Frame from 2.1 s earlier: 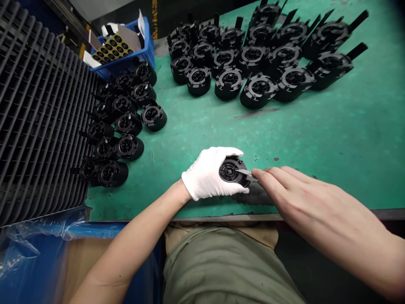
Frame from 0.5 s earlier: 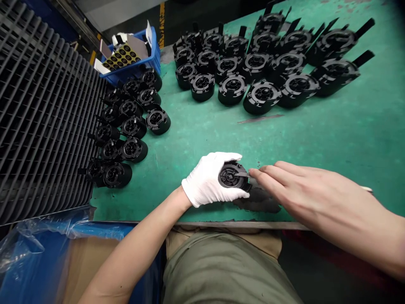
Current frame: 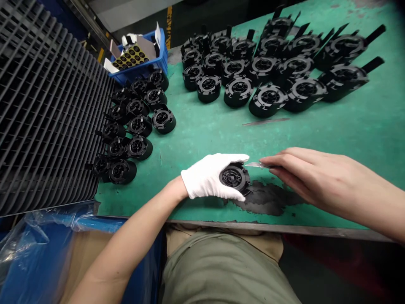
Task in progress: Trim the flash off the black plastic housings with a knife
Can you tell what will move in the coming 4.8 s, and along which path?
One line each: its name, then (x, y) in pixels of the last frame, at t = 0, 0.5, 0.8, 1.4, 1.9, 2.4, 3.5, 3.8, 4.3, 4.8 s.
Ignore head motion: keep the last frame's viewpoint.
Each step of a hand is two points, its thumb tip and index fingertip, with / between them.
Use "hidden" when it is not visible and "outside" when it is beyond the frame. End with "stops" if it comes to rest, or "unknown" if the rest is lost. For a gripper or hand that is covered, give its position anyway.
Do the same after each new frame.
round black plastic housing: (234, 178) (228, 174) (219, 177) stops
slim metal trimming knife: (258, 165) (247, 165) (239, 170) (226, 172) (226, 173) (225, 175) (225, 166) (228, 167) stops
left hand: (245, 202)/(250, 160) (246, 195)/(222, 149) (227, 204)/(222, 150) (235, 205)/(222, 155) (235, 205)/(222, 154) (235, 206)/(223, 154) (230, 207)/(223, 156) stops
right hand: (277, 171)/(263, 167) (264, 168)/(248, 164) (255, 173)/(245, 169) (247, 173)/(232, 176) (249, 183)/(228, 178) (251, 180)/(231, 179) (245, 163)/(235, 167) (251, 162)/(233, 166) (250, 160)/(237, 167) (252, 165)/(239, 171)

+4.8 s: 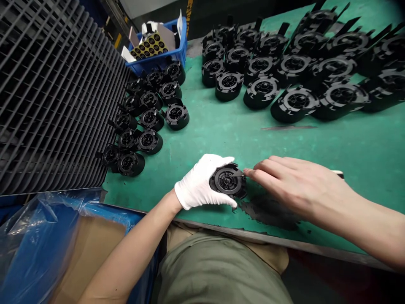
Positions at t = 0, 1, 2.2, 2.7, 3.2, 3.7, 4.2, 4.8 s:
round black plastic housing: (228, 181) (242, 179) (234, 180) (235, 180) (235, 180) (236, 180) (236, 180) (233, 170)
slim metal trimming knife: (241, 173) (287, 160) (255, 185) (253, 185) (255, 185) (254, 185) (254, 184) (279, 170)
left hand: (238, 215)/(233, 160) (238, 194)/(247, 151) (239, 211)/(238, 159) (241, 209)/(240, 159) (242, 209)/(240, 160) (242, 210)/(240, 159) (243, 210)/(241, 159) (248, 197)/(229, 150)
right hand: (267, 173)/(252, 178) (294, 169)/(287, 163) (290, 205)/(261, 182) (297, 209)/(261, 184) (297, 208)/(262, 185) (299, 209)/(258, 183) (300, 208)/(259, 184) (287, 186)/(275, 174)

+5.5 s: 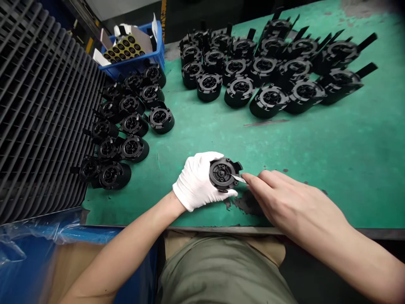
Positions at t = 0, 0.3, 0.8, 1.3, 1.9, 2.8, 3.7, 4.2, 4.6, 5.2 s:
round black plastic housing: (223, 174) (224, 174) (223, 173) (225, 172) (247, 175) (248, 177) (247, 176) (246, 175) (247, 174) (229, 173)
slim metal trimming knife: (241, 179) (239, 178) (237, 175) (250, 176) (271, 179) (264, 183) (261, 181) (261, 181) (272, 174) (249, 177)
left hand: (237, 200)/(220, 156) (236, 197)/(221, 157) (236, 194)/(221, 157) (232, 194)/(227, 147) (251, 197)/(262, 158) (253, 204)/(258, 158) (252, 205)/(257, 158) (252, 205)/(255, 158) (253, 202)/(254, 155) (235, 206)/(229, 150)
right hand: (262, 185)/(249, 187) (262, 184)/(253, 189) (262, 180)/(252, 188) (279, 178)/(254, 172) (281, 194)/(268, 181) (298, 194)/(268, 187) (293, 184)/(268, 185) (296, 183)/(270, 185) (288, 180)/(268, 175) (266, 188)/(252, 173)

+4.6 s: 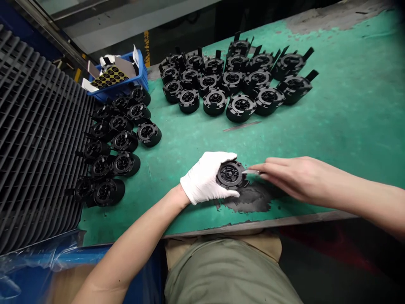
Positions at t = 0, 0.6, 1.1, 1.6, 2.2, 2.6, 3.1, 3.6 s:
round black plastic housing: (231, 175) (215, 176) (219, 180) (219, 181) (220, 181) (220, 180) (212, 180) (214, 179)
slim metal trimming knife: (252, 171) (233, 177) (233, 181) (236, 179) (235, 181) (232, 183) (238, 186) (229, 183)
left hand: (240, 199)/(234, 157) (223, 206)/(213, 154) (228, 202)/(224, 166) (229, 201)/(226, 174) (230, 200)/(226, 173) (229, 200)/(225, 171) (224, 206)/(199, 161) (227, 202)/(218, 166)
right hand: (265, 175)/(249, 173) (247, 185)/(235, 173) (265, 195)/(240, 180) (270, 192)/(242, 177) (271, 197)/(239, 180) (267, 194)/(235, 182) (251, 194)/(239, 181) (251, 189)/(233, 183)

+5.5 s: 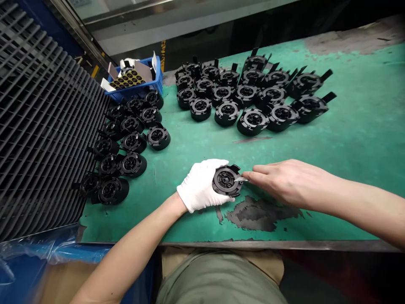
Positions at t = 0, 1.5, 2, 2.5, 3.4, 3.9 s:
round black plastic housing: (227, 181) (216, 187) (220, 194) stops
left hand: (237, 202)/(229, 165) (227, 211)/(203, 183) (238, 223)/(227, 181) (233, 213)/(228, 187) stops

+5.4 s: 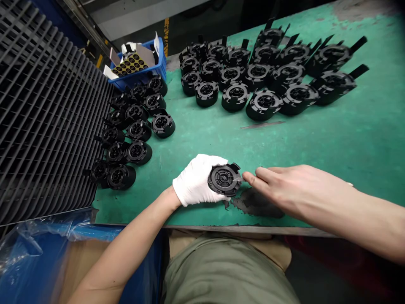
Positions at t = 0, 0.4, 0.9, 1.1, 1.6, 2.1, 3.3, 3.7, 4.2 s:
slim metal trimming knife: (240, 178) (252, 183) (243, 187) (243, 187) (240, 183) (259, 178) (240, 176) (257, 171) (238, 179)
left hand: (236, 200)/(228, 171) (239, 209)/(213, 168) (244, 213)/(230, 180) (245, 213)/(230, 180) (241, 213)/(232, 171) (241, 210)/(231, 168) (234, 204)/(228, 166) (243, 205)/(211, 168) (243, 200)/(219, 165)
right hand: (275, 181)/(246, 179) (263, 190)/(251, 177) (273, 191)/(248, 186) (275, 191)/(251, 186) (270, 187)/(252, 185) (277, 190)/(254, 175) (267, 167)/(245, 172) (272, 180)/(249, 165) (267, 195)/(242, 185)

